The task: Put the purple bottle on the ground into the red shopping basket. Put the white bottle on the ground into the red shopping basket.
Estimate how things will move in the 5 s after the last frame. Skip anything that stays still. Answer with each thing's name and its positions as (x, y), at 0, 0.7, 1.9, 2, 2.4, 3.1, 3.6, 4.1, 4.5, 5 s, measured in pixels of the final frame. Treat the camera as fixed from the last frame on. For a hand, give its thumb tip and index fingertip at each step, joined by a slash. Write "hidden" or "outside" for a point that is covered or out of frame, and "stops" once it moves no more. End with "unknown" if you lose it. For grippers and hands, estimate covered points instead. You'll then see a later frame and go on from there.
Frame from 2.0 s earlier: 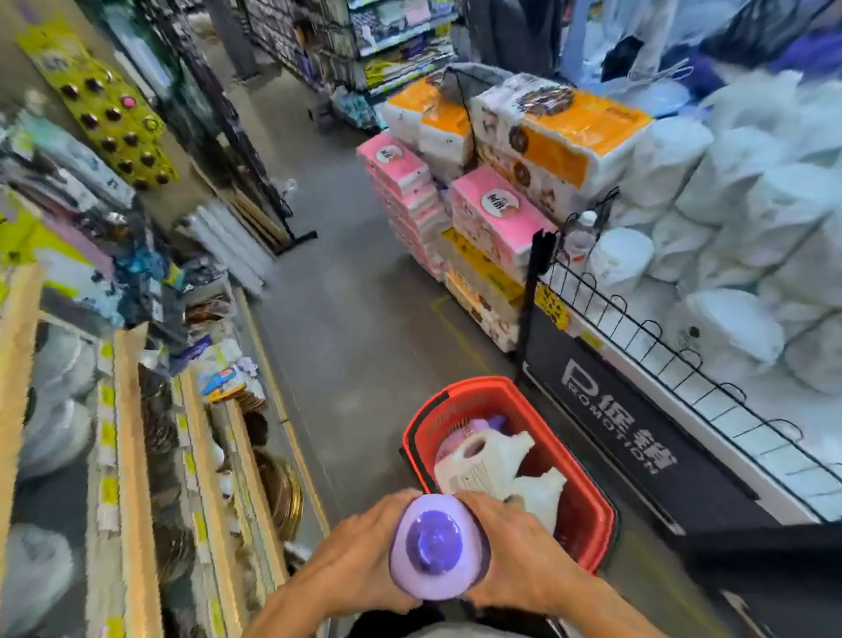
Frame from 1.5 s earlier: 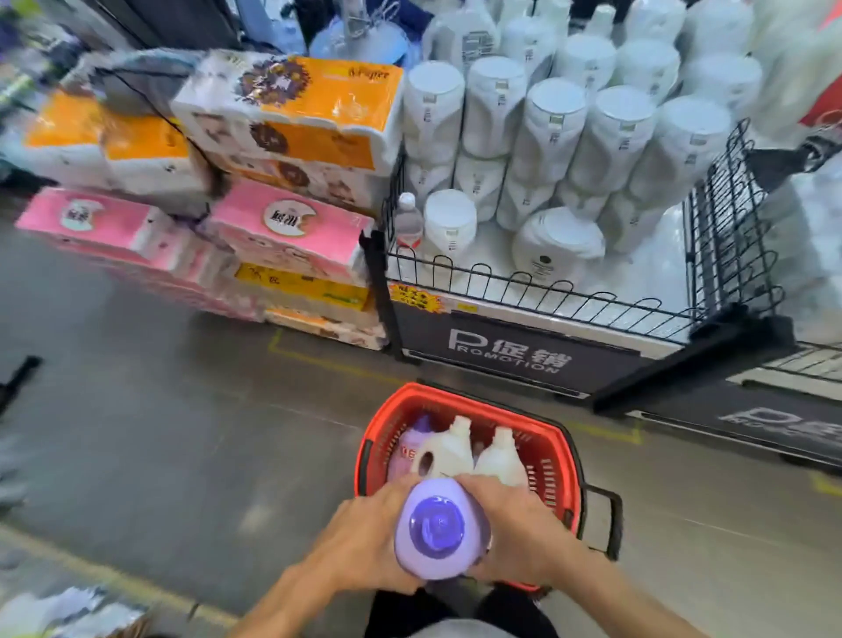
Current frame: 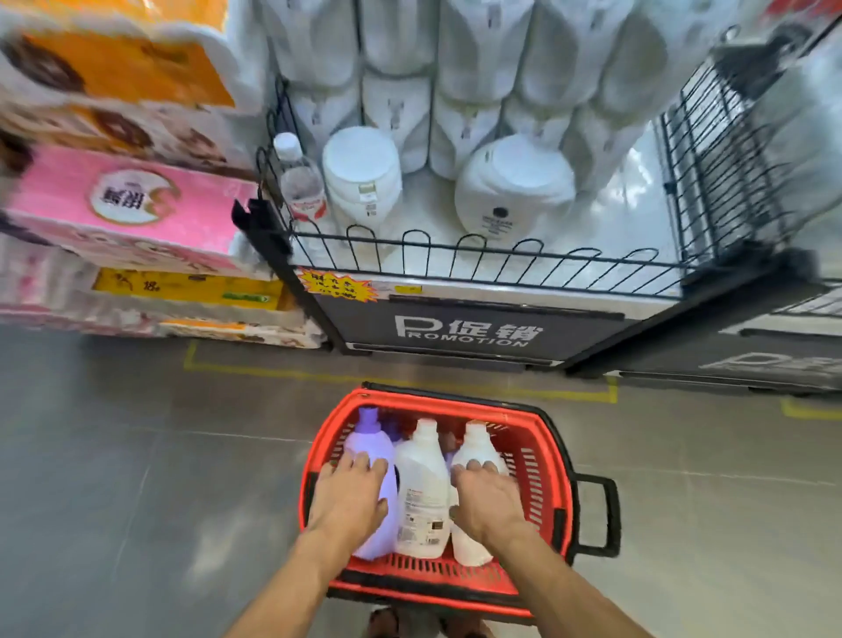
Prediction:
left hand: (381, 502)/(377, 470) (612, 571)/(626, 503) outside outside outside outside outside outside outside outside
right hand: (460, 503)/(458, 475) outside outside outside outside outside outside outside outside outside

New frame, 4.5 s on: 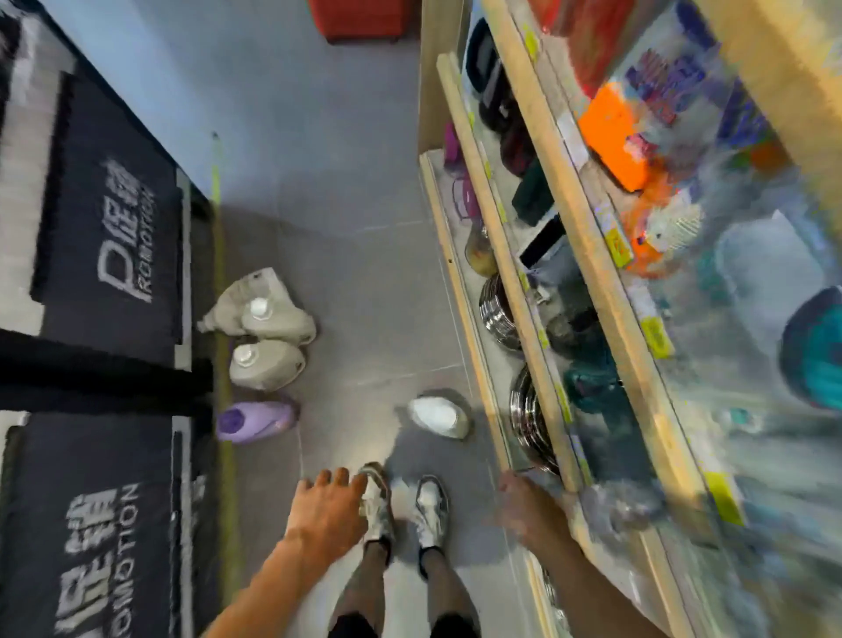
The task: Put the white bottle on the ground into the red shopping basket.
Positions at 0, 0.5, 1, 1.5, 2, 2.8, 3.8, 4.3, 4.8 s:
white detergent bottle: (439, 416) (439, 416) (438, 419) (409, 429) (312, 401) (133, 574) hidden hidden hidden
left hand: (371, 501)/(368, 470) (409, 435)/(407, 408) (429, 433)/(434, 396) (402, 436)/(400, 397) (272, 461)/(264, 367) outside unknown
right hand: (487, 499)/(494, 481) (453, 449)/(468, 420) (436, 431)/(459, 407) (420, 449)/(429, 406) (335, 448)/(333, 349) (177, 587)/(47, 575) unknown

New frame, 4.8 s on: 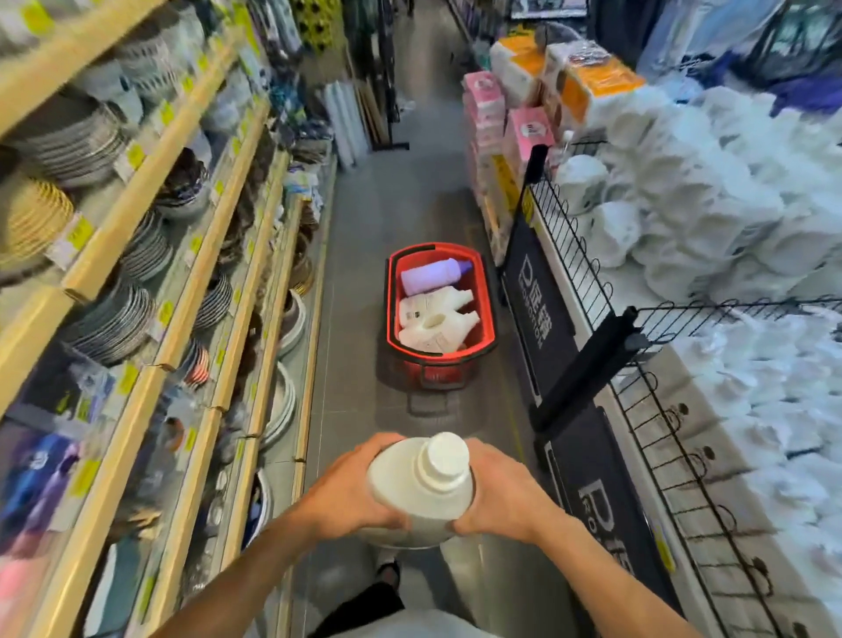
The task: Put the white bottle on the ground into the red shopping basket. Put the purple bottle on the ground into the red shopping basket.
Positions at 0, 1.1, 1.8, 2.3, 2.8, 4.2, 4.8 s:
white detergent bottle: (420, 489) (385, 238) (426, 243) (440, 296) (446, 312) hidden hidden
left hand: (410, 523)/(410, 441) (380, 236)/(391, 214) (412, 234)/(444, 226) (428, 287)/(455, 295) (449, 302)/(459, 303) (422, 325)/(439, 342) (396, 494)/(411, 533)
right hand: (442, 523)/(437, 445) (387, 261)/(401, 238) (416, 262)/(442, 262) (427, 307)/(449, 315) (451, 328)/(461, 330) (357, 384)/(358, 401) (286, 585)/(288, 596)

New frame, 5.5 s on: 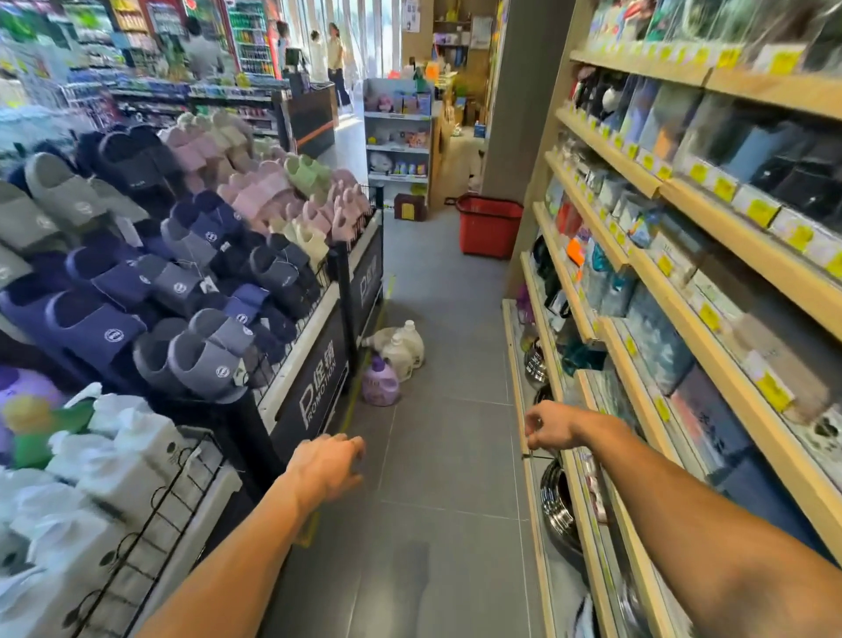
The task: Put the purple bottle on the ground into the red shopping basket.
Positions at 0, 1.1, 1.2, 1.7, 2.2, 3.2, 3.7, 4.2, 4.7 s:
purple detergent bottle with handle: (380, 383) (380, 383) (380, 383) (380, 383) (380, 383) (376, 384) (389, 350) (389, 259) (375, 236)
left hand: (362, 475)/(359, 453) (372, 310)/(371, 305) (375, 301)/(375, 295) (379, 274)/(377, 270) (375, 308)/(368, 305) (375, 384)/(369, 370) (383, 348)/(378, 339) (386, 248)/(379, 241) (378, 231)/(364, 220)
right hand: (531, 444)/(532, 441) (447, 309)/(446, 305) (431, 295)/(430, 293) (428, 282)/(428, 280) (410, 312)/(409, 311) (379, 381)/(385, 369) (396, 344)/(395, 329) (393, 250)/(390, 238) (381, 226)/(371, 216)

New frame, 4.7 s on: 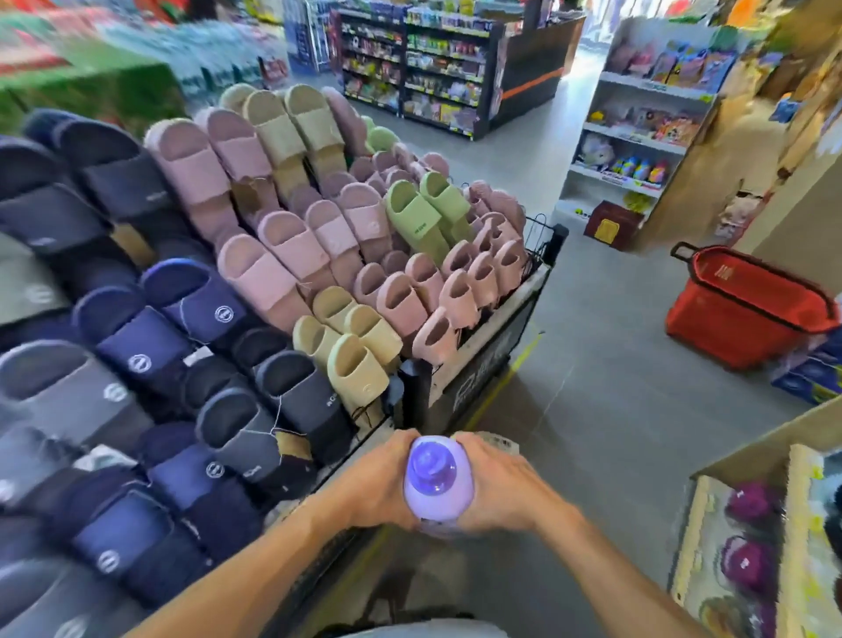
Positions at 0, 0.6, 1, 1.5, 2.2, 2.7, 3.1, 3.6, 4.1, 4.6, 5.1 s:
purple detergent bottle with handle: (438, 483) outside outside hidden hidden hidden hidden hidden hidden hidden hidden
left hand: (431, 525)/(425, 445) outside outside unknown
right hand: (437, 526)/(440, 448) outside outside unknown

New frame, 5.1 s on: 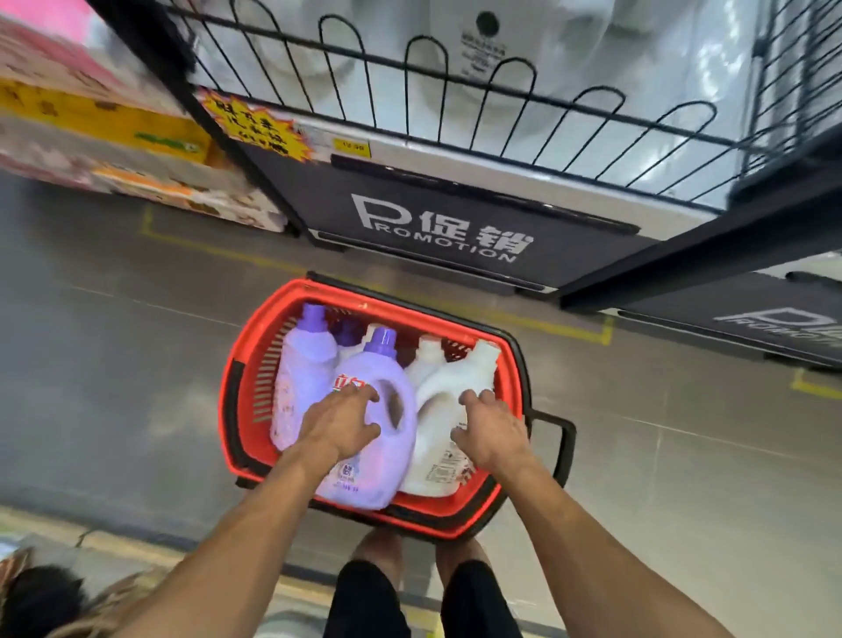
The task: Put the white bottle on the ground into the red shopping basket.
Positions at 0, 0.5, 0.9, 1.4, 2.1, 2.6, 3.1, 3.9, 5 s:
purple detergent bottle with handle: (370, 428) (371, 479) (371, 479) hidden hidden hidden hidden hidden hidden
left hand: (373, 426)/(375, 394) (369, 434)/(374, 380) (637, 526)/(661, 436) outside outside outside outside outside outside
right hand: (456, 427)/(465, 397) (512, 464)/(528, 411) outside outside outside outside outside outside outside

